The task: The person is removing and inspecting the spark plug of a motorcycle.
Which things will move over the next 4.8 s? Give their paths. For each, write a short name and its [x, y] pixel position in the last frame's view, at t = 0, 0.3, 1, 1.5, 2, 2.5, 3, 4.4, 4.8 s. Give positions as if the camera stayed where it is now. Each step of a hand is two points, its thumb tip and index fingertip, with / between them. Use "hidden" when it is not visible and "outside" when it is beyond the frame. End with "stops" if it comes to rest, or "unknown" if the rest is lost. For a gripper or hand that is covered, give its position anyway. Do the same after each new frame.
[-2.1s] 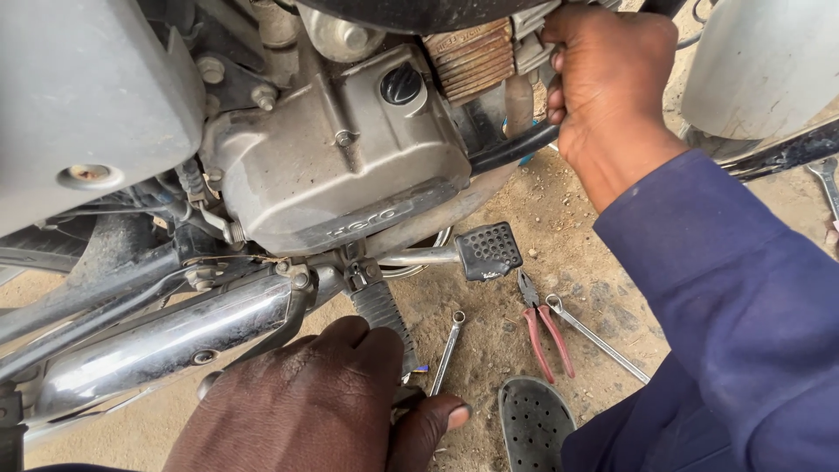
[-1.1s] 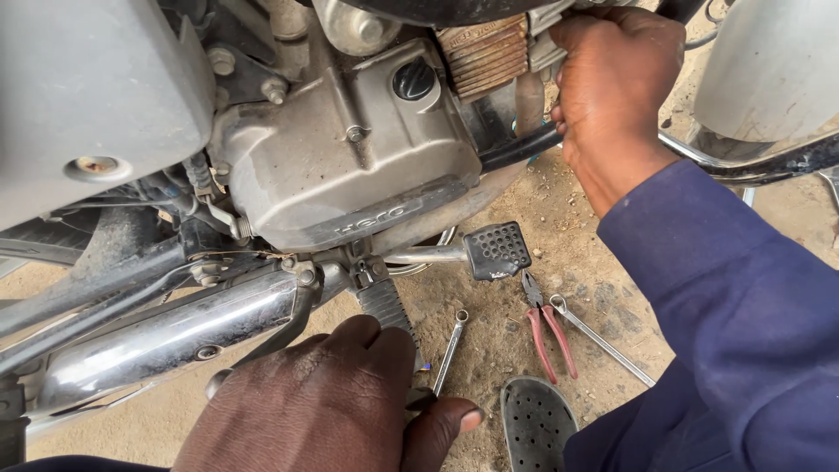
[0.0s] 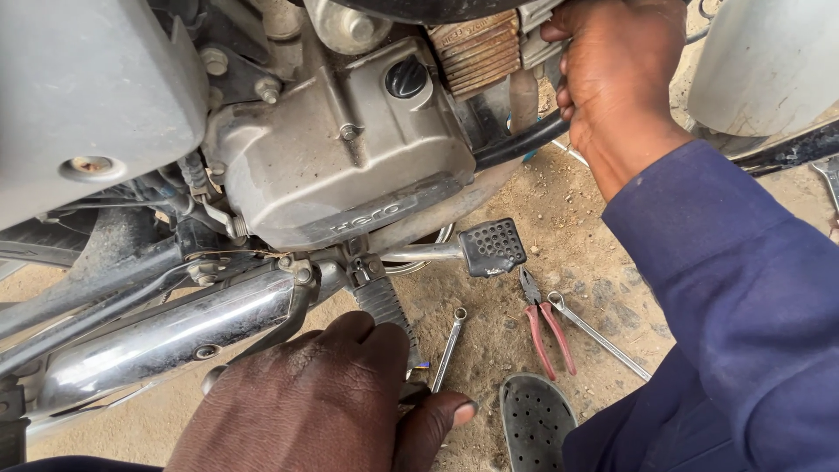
long offset ring spanner: [447, 354] [447, 354] [447, 354] [465, 305] [476, 276] [510, 314] [524, 307] [614, 188] [531, 175]
left hand: [448, 404]/[371, 376] [447, 403]/[369, 374] [427, 369]/[357, 366] [433, 380]/[350, 345] [413, 395]/[328, 358] [417, 447]/[321, 392] [423, 432]/[338, 388] [472, 345]/[455, 254] [451, 329]/[458, 255]
right hand: [558, 21]/[567, 22] [561, 18]/[559, 19] [523, 242]/[514, 247] [478, 425]/[463, 405] [488, 306]/[453, 313] [508, 294]/[507, 305] [510, 308]/[523, 290] [592, 145]/[600, 113] [516, 131]/[542, 87]

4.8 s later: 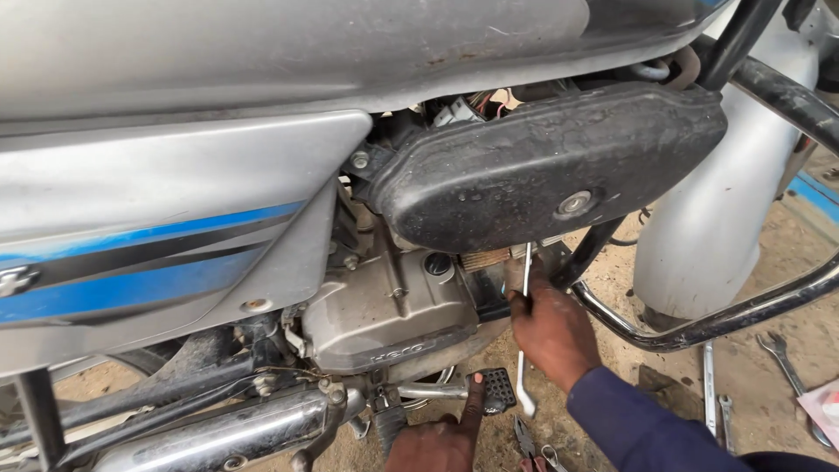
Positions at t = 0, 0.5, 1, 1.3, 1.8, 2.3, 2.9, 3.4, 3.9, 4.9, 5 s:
long offset ring spanner: [524, 325] [522, 349] [523, 330] [545, 319] [521, 340] [531, 316] [529, 309] [524, 333] [539, 320] [522, 339] [522, 336]
left hand: [462, 434]/[471, 376] [461, 445]/[483, 389] [476, 435]/[484, 396] [480, 414]/[479, 380] [484, 402]/[457, 374] [488, 403]/[467, 387] [489, 405]/[466, 398] [488, 403]/[465, 400] [487, 398]/[464, 397] [488, 407]/[458, 408] [489, 406]/[459, 408]
right hand: [516, 299]/[533, 271] [522, 295]/[532, 284] [530, 275]/[517, 291] [529, 298]/[533, 293] [521, 293]/[534, 281] [528, 267]/[515, 278] [529, 270]/[522, 280] [520, 293]/[530, 276] [529, 297]/[550, 252] [523, 296]/[537, 269] [520, 299]/[529, 286]

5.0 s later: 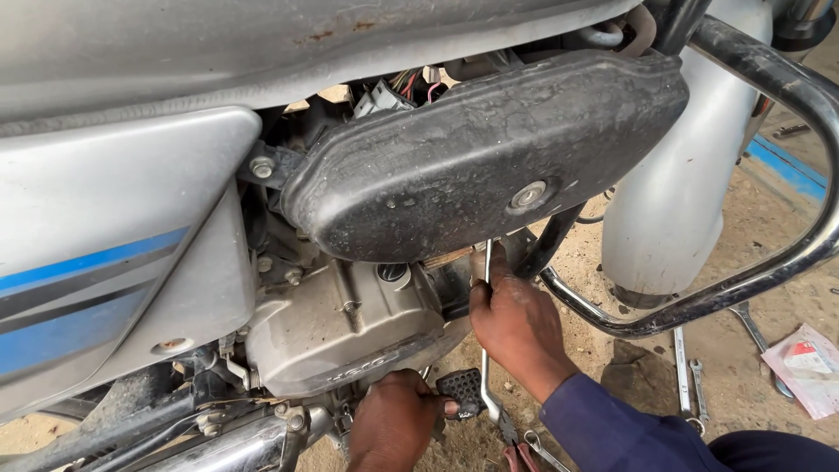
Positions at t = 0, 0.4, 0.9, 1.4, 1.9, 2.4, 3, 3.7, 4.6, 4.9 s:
long offset ring spanner: [486, 329] [463, 318] [499, 308] [482, 324] [477, 297] [496, 319] [487, 295] [480, 331] [496, 319] [480, 325]
left hand: [459, 407]/[429, 413] [439, 398]/[432, 396] [460, 405]/[432, 410] [459, 403]/[431, 410] [457, 400]/[434, 408] [459, 402]/[433, 407] [460, 396]/[438, 404] [462, 406]/[434, 407] stops
right hand: [481, 289]/[491, 273] [472, 262]/[465, 277] [488, 291]/[511, 243] [470, 286]/[501, 249] [482, 252]/[475, 261] [486, 294]/[509, 241] [486, 247]/[481, 251] [475, 293]/[505, 244] [482, 291]/[512, 239] [474, 294]/[508, 236]

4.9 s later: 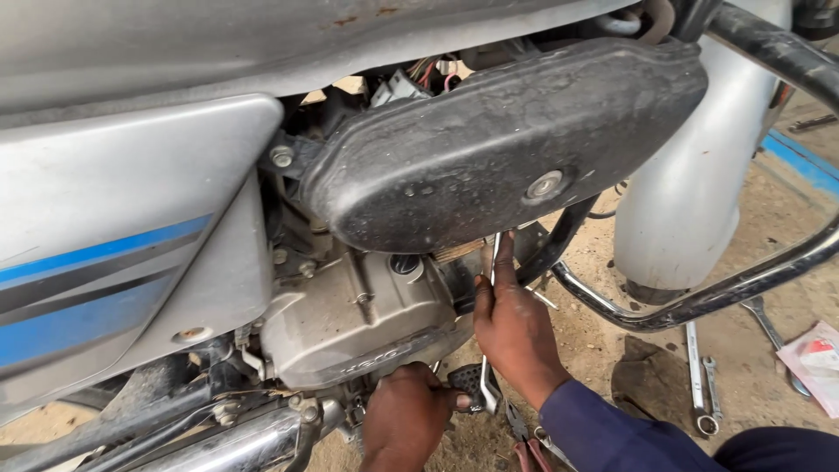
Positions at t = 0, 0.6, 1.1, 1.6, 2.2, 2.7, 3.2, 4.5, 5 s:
long offset ring spanner: [489, 321] [492, 339] [487, 331] [482, 327] [494, 331] [460, 313] [509, 312] [474, 325] [492, 324]
left hand: [473, 400]/[442, 400] [459, 393]/[448, 402] [471, 397]/[441, 398] [460, 393]/[439, 396] [473, 399]/[435, 396] [468, 394]/[437, 395] [470, 399]/[436, 396] [453, 391]/[436, 389] [474, 401]/[435, 402]
right hand: [483, 291]/[519, 232] [489, 290]/[517, 261] [482, 286]/[499, 254] [485, 263]/[478, 269] [490, 284]/[521, 236] [494, 261]/[488, 255] [499, 304]/[524, 236] [478, 292]/[507, 251] [483, 286]/[508, 240]

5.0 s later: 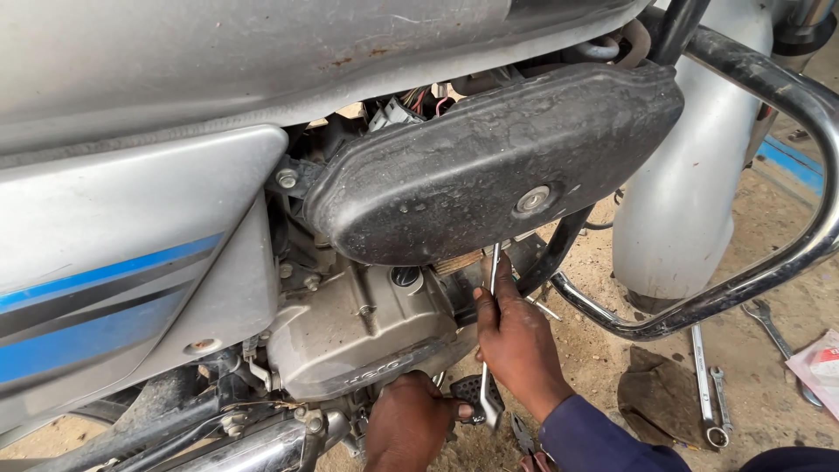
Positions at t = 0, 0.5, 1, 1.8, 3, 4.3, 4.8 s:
long offset ring spanner: [489, 333] [483, 328] [475, 337] [479, 336] [466, 326] [471, 331] [473, 335]
left hand: [473, 409]/[436, 412] [473, 409]/[441, 411] [444, 398]/[439, 396] [463, 407]/[438, 409] [434, 392]/[429, 395] [457, 408]/[430, 404] [460, 416]/[434, 416]
right hand: [478, 297]/[503, 251] [475, 294]/[508, 250] [472, 275]/[498, 256] [473, 284]/[504, 252] [441, 348]/[472, 313] [470, 302]/[507, 246] [466, 292]/[506, 243]

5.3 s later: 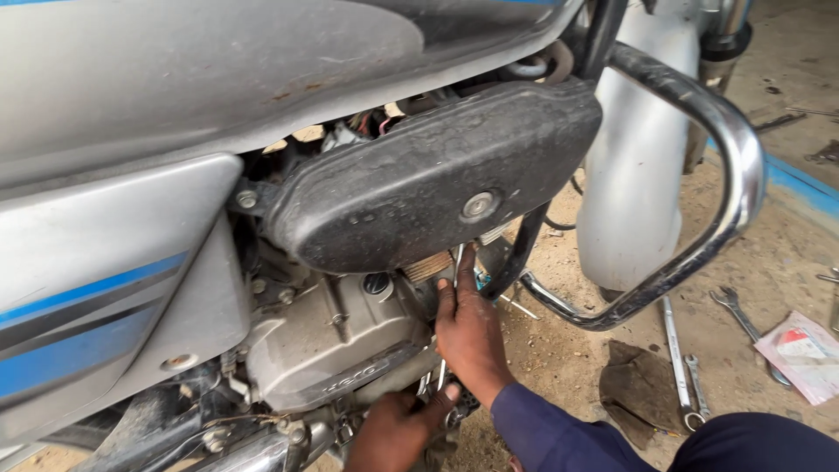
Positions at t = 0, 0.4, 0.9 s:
left hand: [452, 391]/[435, 427] [455, 393]/[416, 421] [446, 399]/[413, 412]

